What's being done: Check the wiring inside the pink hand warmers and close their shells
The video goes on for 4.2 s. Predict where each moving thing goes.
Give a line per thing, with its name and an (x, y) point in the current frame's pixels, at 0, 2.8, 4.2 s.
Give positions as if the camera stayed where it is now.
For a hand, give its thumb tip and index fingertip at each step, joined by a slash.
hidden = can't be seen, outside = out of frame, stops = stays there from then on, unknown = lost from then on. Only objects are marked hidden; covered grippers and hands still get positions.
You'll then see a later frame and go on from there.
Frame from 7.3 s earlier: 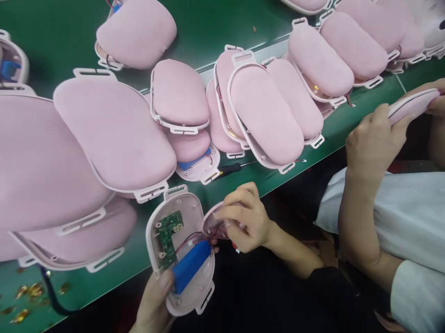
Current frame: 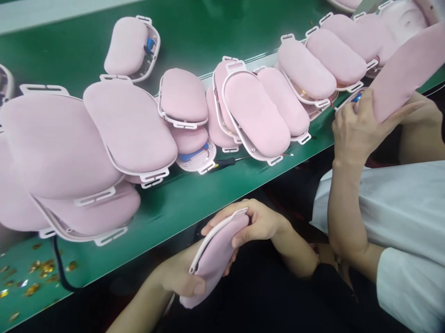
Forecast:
pink hand warmer: (213, 256) (169, 218) (200, 213)
right hand: (231, 258)/(209, 228) (198, 214)/(188, 207) (208, 213)/(206, 208)

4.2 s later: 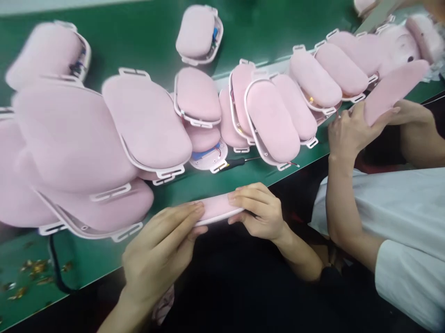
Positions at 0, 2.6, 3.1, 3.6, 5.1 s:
pink hand warmer: (217, 209) (191, 272) (215, 253) (215, 251) (228, 264)
black and yellow screwdriver: (234, 164) (229, 180) (361, 241) (310, 242) hidden
left hand: (199, 217)/(208, 206) (153, 292)/(193, 201) (191, 230)/(216, 216) (181, 228)/(208, 206) (228, 272)/(241, 228)
right hand: (225, 210)/(225, 204) (246, 185)/(234, 176) (334, 133)/(327, 128) (357, 124)/(349, 124) unknown

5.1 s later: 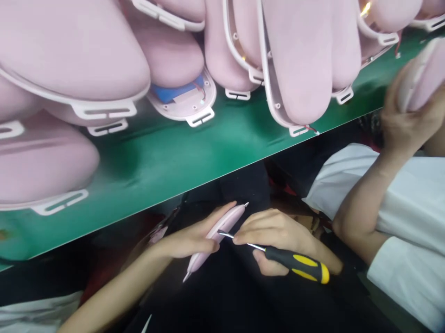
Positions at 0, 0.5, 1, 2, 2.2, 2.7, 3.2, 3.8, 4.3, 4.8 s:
pink hand warmer: (216, 239) (215, 241) (215, 241) (217, 244) (215, 242) (211, 240) (222, 222) (217, 221) (229, 95) outside
black and yellow screwdriver: hidden (275, 264) (272, 271) (270, 274) (269, 267) (288, 278) (269, 239) (241, 238) (262, 208) (226, 135)
left hand: (216, 246)/(232, 202) (216, 245)/(234, 204) (215, 245)/(235, 204) (216, 245)/(234, 208) (217, 243)/(233, 207) (212, 241)/(233, 208) (219, 227)/(229, 208) (215, 226)/(221, 215) unknown

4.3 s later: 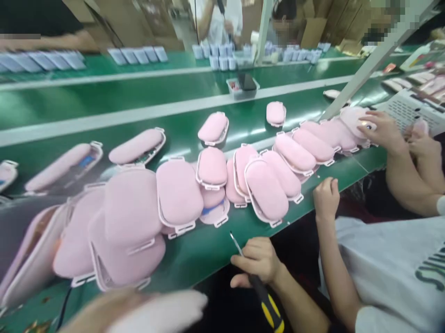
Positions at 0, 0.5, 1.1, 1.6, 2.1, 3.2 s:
pink hand warmer: (235, 202) (243, 122) (255, 124) stops
black and yellow screwdriver: (259, 285) (232, 232) (237, 238) (241, 233) (244, 228) (232, 222)
pink hand warmer: (213, 128) (213, 128) (228, 121) (209, 165) (202, 277) (172, 271)
right hand: (220, 290)/(231, 259) (230, 230)/(232, 224) (230, 241)/(234, 233) unknown

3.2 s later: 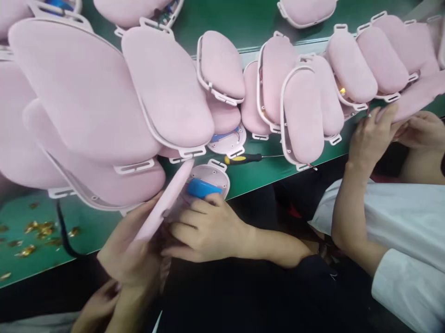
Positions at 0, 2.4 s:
pink hand warmer: (179, 197) (192, 184)
left hand: (145, 233)/(152, 200) (179, 210)/(175, 190)
right hand: (159, 252)/(177, 230) (181, 219)/(180, 204)

